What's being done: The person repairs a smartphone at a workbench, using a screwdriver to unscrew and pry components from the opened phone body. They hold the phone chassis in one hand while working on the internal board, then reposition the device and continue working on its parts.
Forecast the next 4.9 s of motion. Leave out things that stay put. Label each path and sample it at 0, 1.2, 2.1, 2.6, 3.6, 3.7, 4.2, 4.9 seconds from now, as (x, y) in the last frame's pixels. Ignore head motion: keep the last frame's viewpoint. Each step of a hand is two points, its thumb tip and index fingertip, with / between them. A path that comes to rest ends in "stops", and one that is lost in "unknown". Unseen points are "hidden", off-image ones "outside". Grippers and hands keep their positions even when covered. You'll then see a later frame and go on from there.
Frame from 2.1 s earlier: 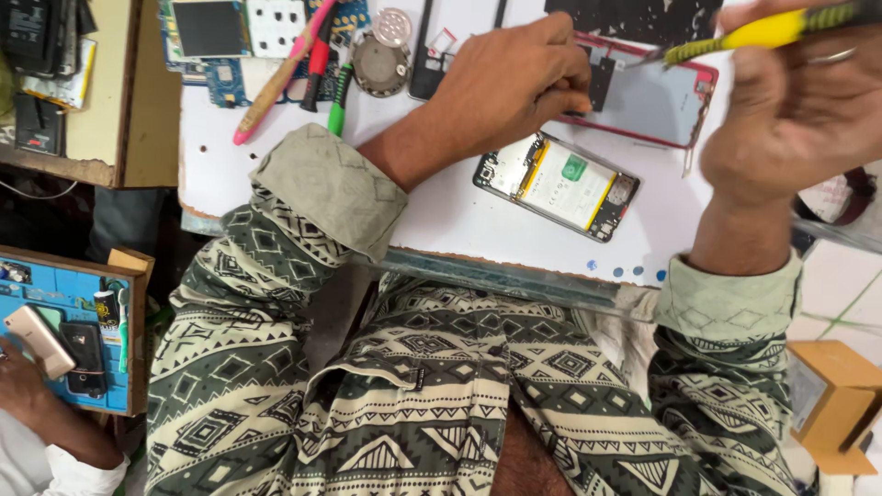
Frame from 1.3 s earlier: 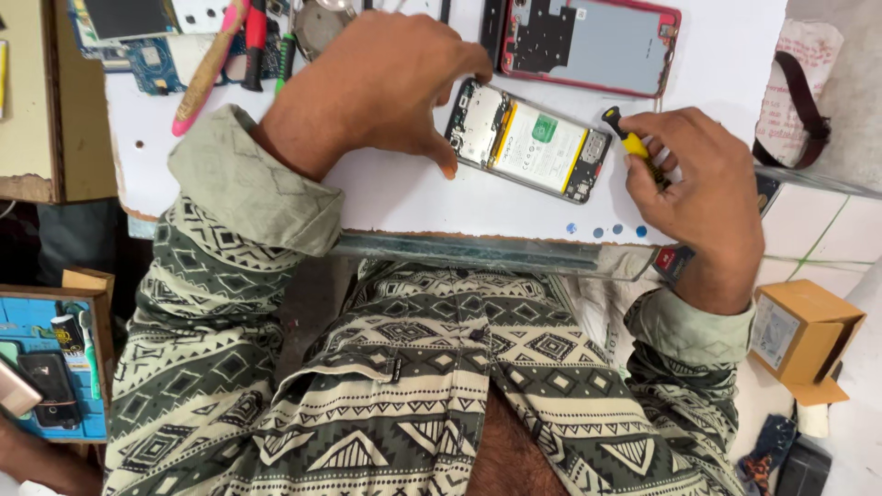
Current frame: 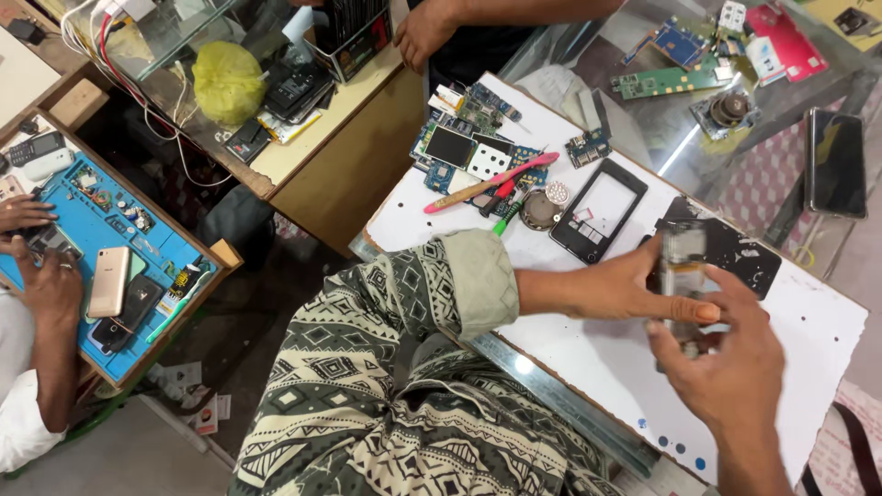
opened smartphone chassis with battery: (684, 292) (612, 319) (653, 303) (661, 274) (667, 258) (667, 261) (680, 265) (679, 256)
black and silver motherboard cover plate: (684, 248) (676, 276) (827, 286) (746, 299) (771, 280) (771, 280) (771, 280) hidden
left hand: (695, 309)/(700, 229) (641, 334)/(651, 330) (663, 226)/(722, 298) (646, 180)/(727, 276) (672, 185)/(735, 250) (676, 190)/(734, 251) (689, 206)/(692, 236) (688, 207)/(685, 220)
right hand: (656, 326)/(716, 271) (681, 301)/(688, 247) (802, 306)/(799, 266) (746, 319)/(736, 296) (753, 295)/(769, 296) (744, 296)/(763, 297) (660, 327)/(716, 258) (668, 316)/(716, 247)

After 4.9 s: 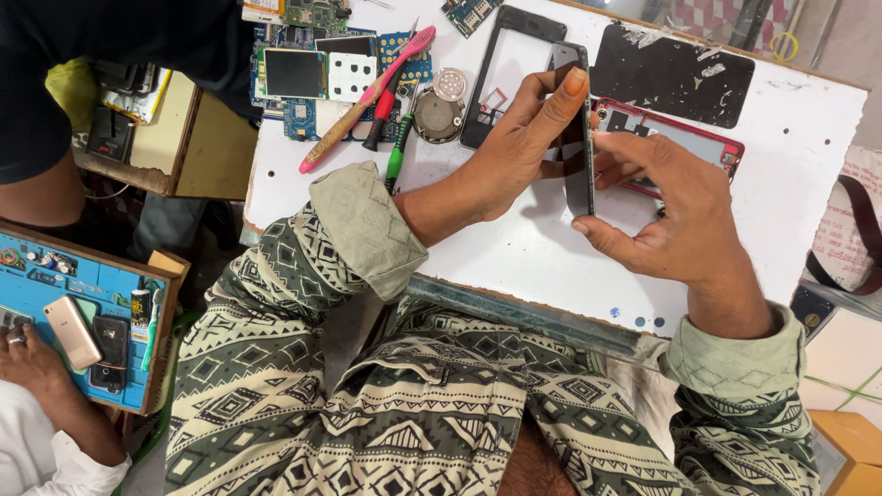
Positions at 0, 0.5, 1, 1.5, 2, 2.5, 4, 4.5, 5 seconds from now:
opened smartphone chassis with battery: (579, 138) (569, 149) (573, 171) (574, 198) (563, 203) (562, 203) (568, 197) (576, 179) (577, 178)
left hand: (563, 88)/(582, 85) (547, 74)/(629, 97) (556, 90)/(636, 129) (574, 122)/(640, 169) (579, 140)/(610, 203) (582, 144)/(611, 204) (573, 126)/(626, 185) (547, 93)/(638, 154) (549, 102)/(634, 136)
right hand: (571, 219)/(597, 133) (545, 257)/(573, 160) (606, 178)/(623, 168) (577, 186)/(599, 170) (587, 190)/(605, 182) (589, 191)/(609, 189) (596, 184)/(614, 184) (653, 165)/(666, 162) (614, 175)/(629, 160)

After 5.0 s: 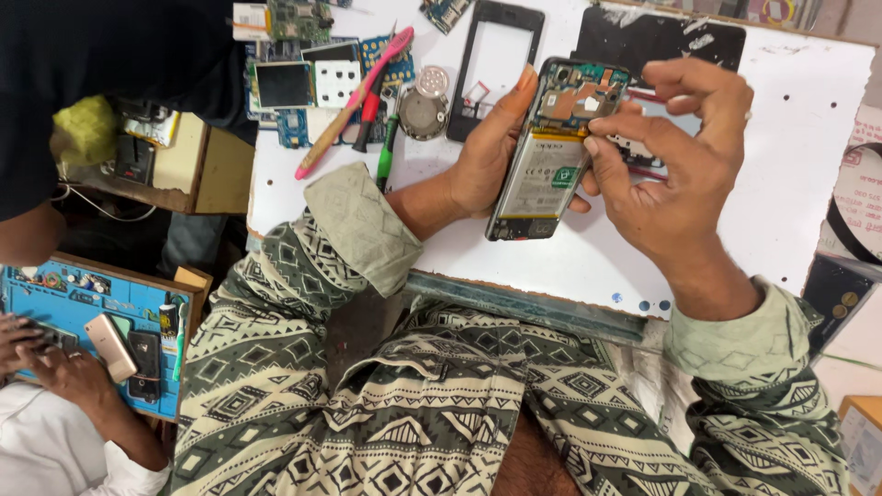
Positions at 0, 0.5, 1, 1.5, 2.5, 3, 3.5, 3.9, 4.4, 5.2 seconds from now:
opened smartphone chassis with battery: (557, 150) (556, 155) (556, 149) (555, 162) (501, 126) (450, 110) (464, 119) (479, 126) (497, 133) (530, 162)
thin metal scalpel blade: (703, 200) (703, 200) (703, 200) (703, 200) (703, 200) (700, 181) (788, 179) (809, 174) (819, 173) (739, 114)
left hand: (518, 73)/(613, 101) (528, 83)/(614, 113) (517, 69)/(611, 117) (524, 76)/(615, 135) (445, 55)/(547, 85) (371, 38)/(471, 49) (396, 49)/(498, 76) (418, 55)/(525, 89) (445, 67)/(552, 88) (490, 78)/(598, 120)
right hand: (593, 143)/(604, 124) (591, 134)/(606, 135) (605, 144)/(625, 132) (631, 124)/(649, 111) (743, 127)/(764, 116) (700, 203)/(725, 185) (777, 194)/(833, 169) (808, 188)/(812, 184) (819, 186)/(822, 182) (777, 124)/(778, 120)

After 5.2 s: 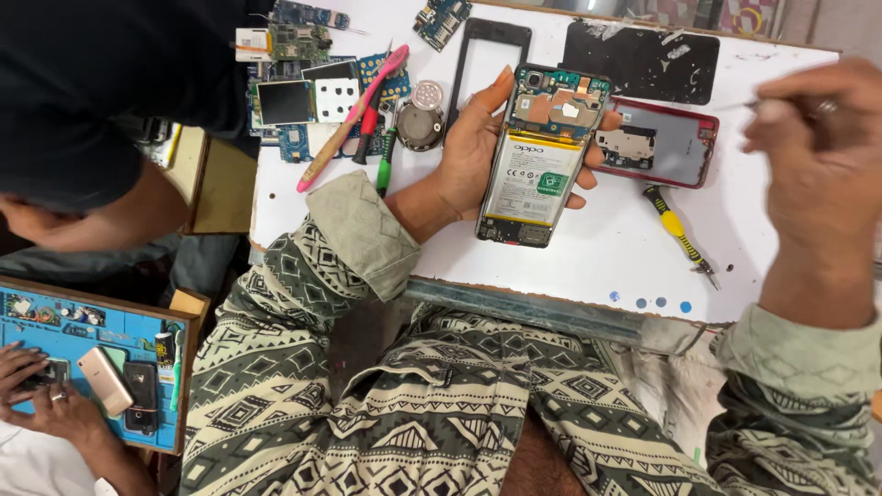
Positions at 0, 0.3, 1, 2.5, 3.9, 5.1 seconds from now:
opened smartphone chassis with battery: (543, 156) (546, 150) (553, 170) (550, 133) (530, 188) (534, 191)
thin metal scalpel blade: (740, 106) (653, 83) (631, 100) (641, 24) (633, 119) (632, 123)
left hand: (504, 74)/(607, 113) (512, 66)/(606, 99) (538, 84)/(616, 132) (544, 13)/(597, 77) (567, 97)/(605, 176) (569, 108)/(604, 190)
right hand: (777, 114)/(778, 111) (683, 75)/(693, 72) (644, 102)/(659, 96) (667, 33)/(673, 37) (605, 125)/(612, 124) (616, 137)/(618, 135)

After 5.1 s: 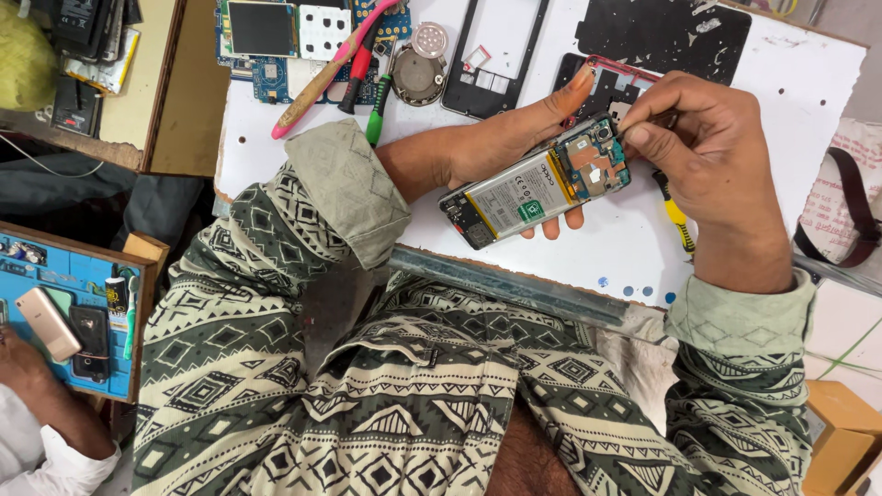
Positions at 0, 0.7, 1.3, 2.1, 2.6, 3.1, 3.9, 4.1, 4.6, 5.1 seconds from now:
opened smartphone chassis with battery: (535, 180) (537, 184) (540, 186) (541, 182) (554, 160) (555, 162) (547, 177) (550, 171) (554, 149) (557, 151)
thin metal scalpel blade: (648, 118) (646, 124) (658, 123) (662, 127) (690, 112) (664, 121) (650, 129) (656, 116) (681, 119) (657, 103)
left hand: (587, 96)/(607, 186) (593, 115)/(602, 192) (594, 125)/(602, 185) (582, 116)/(610, 178) (550, 59)/(622, 139) (555, 63)/(620, 142) (576, 105)/(606, 167) (575, 99)/(611, 159) (558, 56)/(625, 113) (561, 62)/(628, 119)
right hand: (628, 130)/(630, 128) (632, 136)/(635, 135) (633, 133)/(636, 135) (637, 125)/(640, 128) (659, 101)/(664, 93) (650, 113)/(652, 102) (634, 126)/(632, 130) (656, 111)/(657, 112) (664, 104)/(671, 99) (663, 109)/(663, 98)

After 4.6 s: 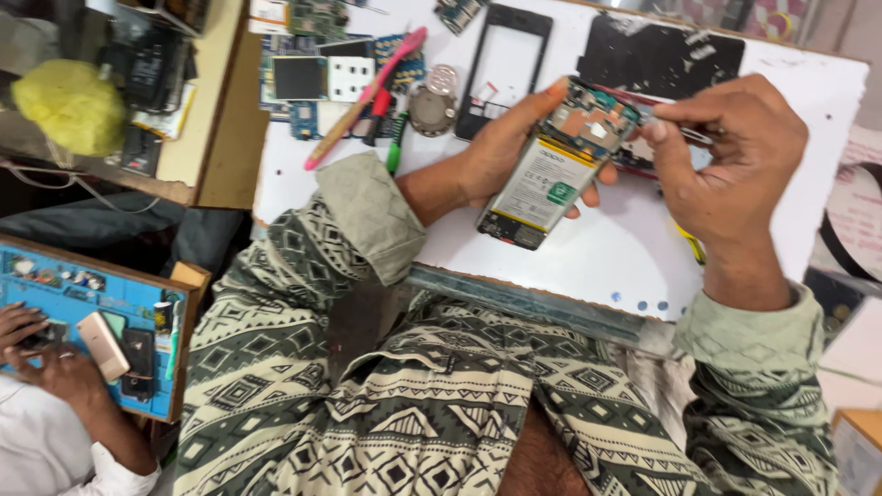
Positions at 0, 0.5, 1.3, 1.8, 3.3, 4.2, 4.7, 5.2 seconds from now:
thin metal scalpel blade: (678, 130) (651, 116) (670, 125) (709, 104) (692, 97) (677, 114) (687, 109) (684, 122)
left hand: (555, 79)/(625, 127) (558, 84)/(627, 132) (563, 91)/(619, 145) (553, 69)/(631, 132) (533, 65)/(630, 112) (554, 85)/(633, 138) (558, 83)/(634, 134) (567, 88)/(631, 146)
right hand: (660, 117)/(666, 112) (658, 121)/(656, 111) (646, 115)/(648, 117) (708, 96)/(710, 102) (667, 89)/(681, 79) (659, 104)/(659, 112) (666, 101)/(670, 99) (673, 115)/(671, 118)

